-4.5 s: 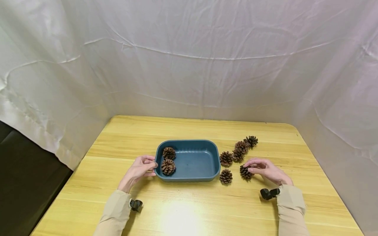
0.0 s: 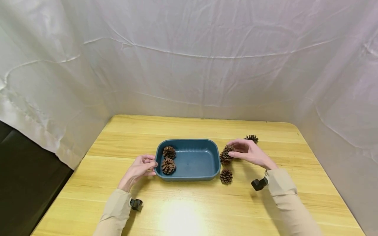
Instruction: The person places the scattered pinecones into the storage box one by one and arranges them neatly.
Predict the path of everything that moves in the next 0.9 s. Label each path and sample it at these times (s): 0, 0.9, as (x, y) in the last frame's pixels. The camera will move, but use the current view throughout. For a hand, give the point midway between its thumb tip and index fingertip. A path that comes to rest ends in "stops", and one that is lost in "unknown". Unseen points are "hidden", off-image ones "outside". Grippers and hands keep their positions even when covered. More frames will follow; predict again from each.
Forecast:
brown pinecone: (229, 152) (210, 152)
right hand: (229, 149) (209, 151)

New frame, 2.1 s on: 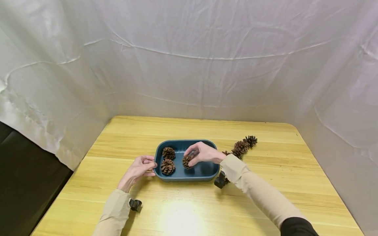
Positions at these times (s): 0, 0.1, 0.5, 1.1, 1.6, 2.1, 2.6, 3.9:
brown pinecone: hidden (188, 162) (186, 164) (184, 168) stops

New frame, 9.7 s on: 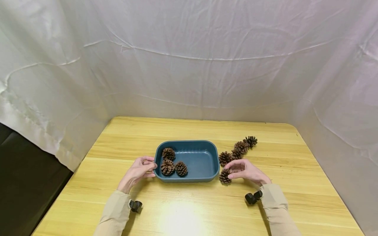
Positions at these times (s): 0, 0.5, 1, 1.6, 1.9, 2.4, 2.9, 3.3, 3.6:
brown pinecone: (225, 176) (226, 175) (227, 172) (228, 167) (228, 165) (225, 159) (222, 156) (217, 153) (212, 150)
right hand: (229, 174) (229, 172) (230, 169) (232, 165) (231, 162) (229, 157) (225, 153) (220, 150) (215, 148)

